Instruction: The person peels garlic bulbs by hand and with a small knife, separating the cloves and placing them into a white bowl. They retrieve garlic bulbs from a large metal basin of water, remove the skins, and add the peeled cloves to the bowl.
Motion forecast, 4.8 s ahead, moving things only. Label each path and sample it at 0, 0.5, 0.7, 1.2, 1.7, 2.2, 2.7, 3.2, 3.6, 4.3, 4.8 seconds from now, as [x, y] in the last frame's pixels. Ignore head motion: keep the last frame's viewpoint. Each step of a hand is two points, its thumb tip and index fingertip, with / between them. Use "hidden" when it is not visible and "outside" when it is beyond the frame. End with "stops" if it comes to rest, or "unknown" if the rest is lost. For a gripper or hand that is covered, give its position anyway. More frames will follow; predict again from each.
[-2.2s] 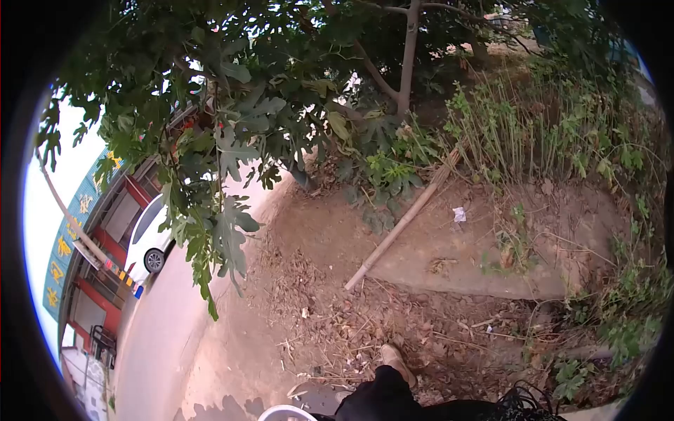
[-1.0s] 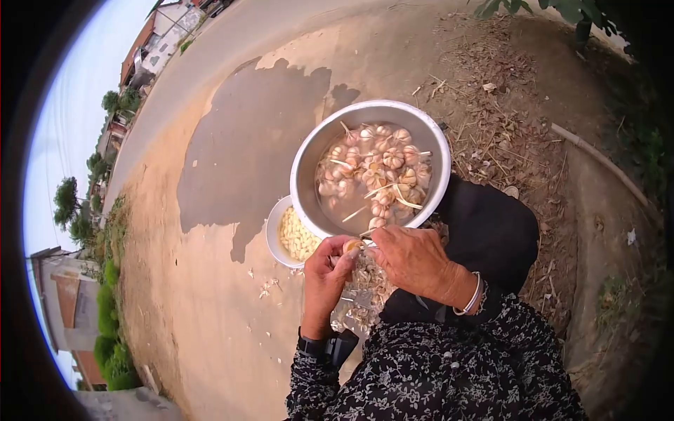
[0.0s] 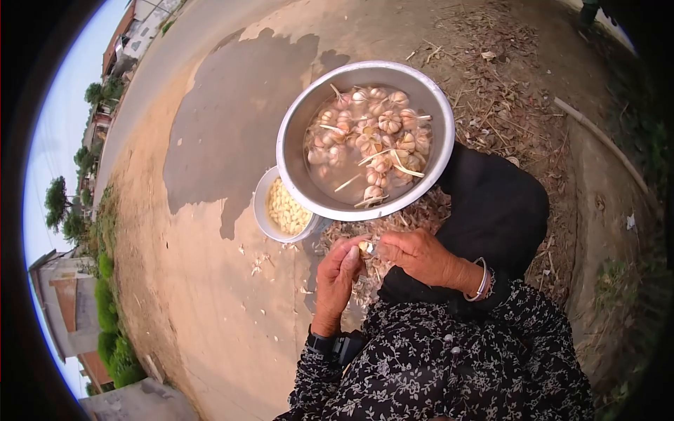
small knife: [372, 246] [375, 248] [379, 246] [370, 248] [368, 256] [374, 250] [368, 257] [371, 251] [368, 247] [363, 263] [364, 256]
garlic clove: [364, 246] [349, 240] [344, 237] [350, 248] [363, 252] [358, 256] hidden hidden hidden hidden hidden
garlic clove: hidden hidden hidden hidden hidden hidden hidden [327, 246] [350, 247] [353, 261] [359, 255]
left hand: [357, 248]/[367, 243] [332, 235]/[350, 232] [330, 236]/[343, 231] [344, 244]/[350, 239] [353, 243]/[365, 240] [345, 253]/[366, 247] [266, 219]/[281, 216] [312, 239]/[331, 240] [341, 239]/[349, 244] [348, 247]/[347, 256] [346, 247]/[361, 249]
right hand: [378, 252]/[381, 249] [385, 252]/[396, 253] [388, 248]/[398, 251] [383, 254]/[397, 247] [380, 259]/[388, 255] [384, 251]/[392, 253] [375, 257]/[388, 254] [369, 261]/[385, 252] [370, 257]/[384, 252] [377, 265]/[384, 262] [372, 260]/[384, 256]

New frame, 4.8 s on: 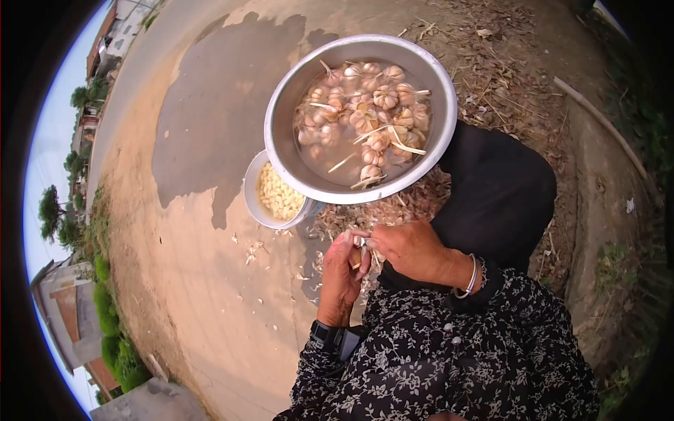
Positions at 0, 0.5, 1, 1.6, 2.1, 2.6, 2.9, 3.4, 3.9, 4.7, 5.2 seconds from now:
small knife: [364, 242] [373, 236] [375, 237] [377, 238] [383, 239] [372, 243] [372, 243] [370, 240] [376, 232] [365, 235] [363, 228]
garlic clove: hidden hidden hidden hidden hidden hidden hidden hidden hidden [325, 231] [345, 234]
left hand: [344, 233]/[360, 234] [333, 230]/[349, 227] [360, 244]/[358, 226] [360, 254]/[362, 239] [348, 241]/[351, 234] [352, 247]/[353, 237] [352, 246]/[355, 235] [354, 239]/[367, 226] [339, 231]/[356, 224] [317, 227]/[325, 222] [349, 243]/[343, 223]
right hand: [373, 246]/[385, 242] [381, 242]/[393, 239] [377, 244]/[386, 236] [389, 245]/[396, 243] [393, 241]/[404, 238] [381, 245]/[392, 240] [381, 244]/[393, 240] [379, 244]/[383, 243] [383, 235]/[391, 234] [364, 243]/[382, 238] [367, 235]/[384, 231]

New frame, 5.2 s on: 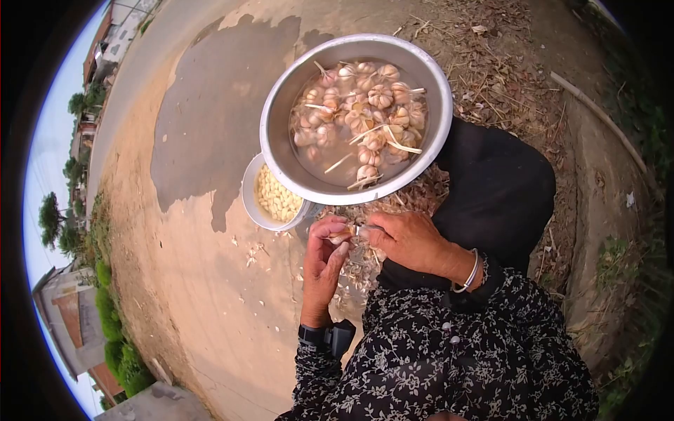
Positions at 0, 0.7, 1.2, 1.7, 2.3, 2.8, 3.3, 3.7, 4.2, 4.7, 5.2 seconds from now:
small knife: [360, 229] [359, 231] [366, 221] [373, 211] [365, 225] [364, 233] [360, 242] [354, 260] [362, 245] [372, 230] [361, 238]
garlic clove: [341, 236] hidden hidden hidden [348, 230] [349, 239] [347, 247] [347, 257] [356, 240] [349, 238] [355, 246]
left hand: [346, 244]/[340, 224] [366, 255]/[359, 242] unknown
right hand: [364, 236]/[381, 231] [371, 261]/[353, 231] unknown

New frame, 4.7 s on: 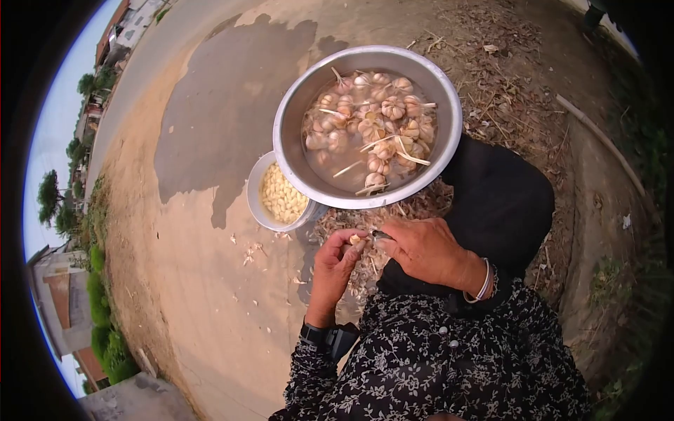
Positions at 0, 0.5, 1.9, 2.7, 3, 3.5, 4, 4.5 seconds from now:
small knife: [380, 235] [368, 241] [372, 245] [374, 251] [382, 230] [376, 245] [362, 245] [368, 243]
left hand: [356, 241]/[360, 236] [361, 255]/[361, 243] [356, 245]/[357, 238] [355, 249]/[362, 249] [355, 251]/[359, 238] [282, 209]/[290, 204] [338, 233]/[346, 234] [346, 229]/[356, 240]
right hand: [383, 245]/[395, 241] [379, 250]/[387, 243] [380, 248]/[390, 242] [380, 252]/[387, 252] [386, 237]/[396, 242] [381, 252]/[391, 244] [367, 249]/[381, 239] [369, 253]/[382, 245]

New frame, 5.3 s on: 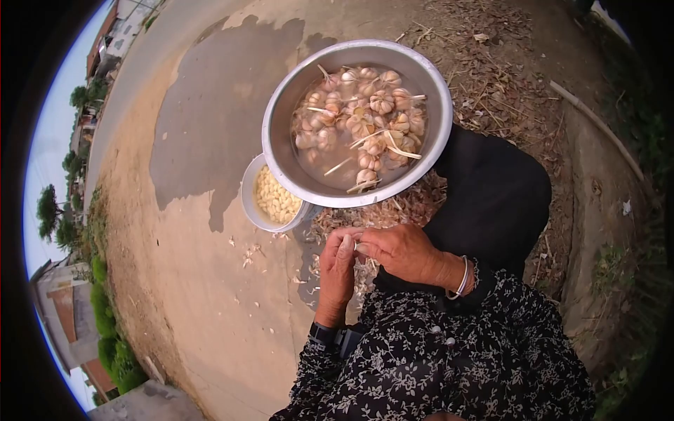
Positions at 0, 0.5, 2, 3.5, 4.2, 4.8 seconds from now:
small knife: [357, 245] [365, 234] hidden [364, 244] [403, 197] [406, 165]
garlic bulb with stem: [366, 179] [366, 179] [366, 179] [366, 179] [366, 179] [360, 163]
left hand: [347, 235]/[359, 233] [351, 241]/[347, 235] [347, 239]/[354, 231] [254, 209]/[250, 199] [352, 225]/[348, 223] [357, 159]/[358, 151]
right hand: [362, 248]/[368, 244] [369, 243]/[381, 236] [373, 249]/[377, 242] [367, 254]/[379, 246] [397, 211]/[402, 197] [395, 173]/[398, 181]

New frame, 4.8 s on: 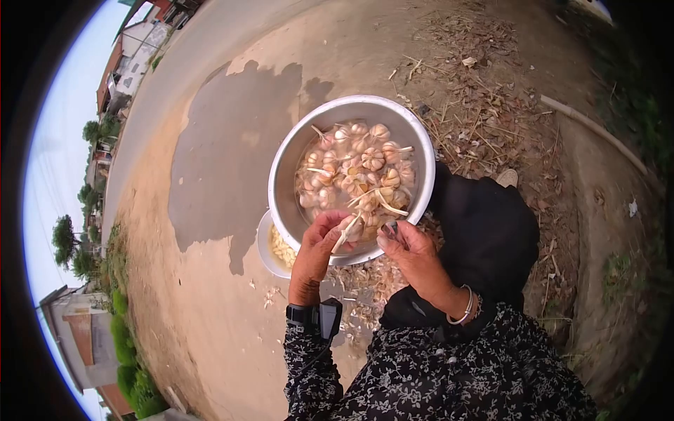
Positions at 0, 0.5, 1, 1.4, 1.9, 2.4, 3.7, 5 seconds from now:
small knife: [389, 228] [362, 218] [367, 219] [377, 214] [393, 201] [376, 207] hidden hidden
garlic bulb with stem: [351, 228] [346, 241] [354, 239] [362, 225] [376, 212] [358, 226] [347, 228] [302, 257]
left hand: [346, 226]/[348, 217] [342, 239]/[346, 227] [339, 217]/[353, 215] [324, 215]/[337, 221] [298, 212]/[302, 212] [370, 234]/[356, 207] [327, 216]/[331, 223] [292, 244]/[302, 235]
right hand: [378, 239]/[384, 242] [345, 226]/[357, 229] [347, 232]/[358, 225] [366, 212]/[359, 215] [383, 202]/[373, 203] [366, 210]/[367, 210] [379, 205]/[378, 210] [377, 228]/[380, 239]

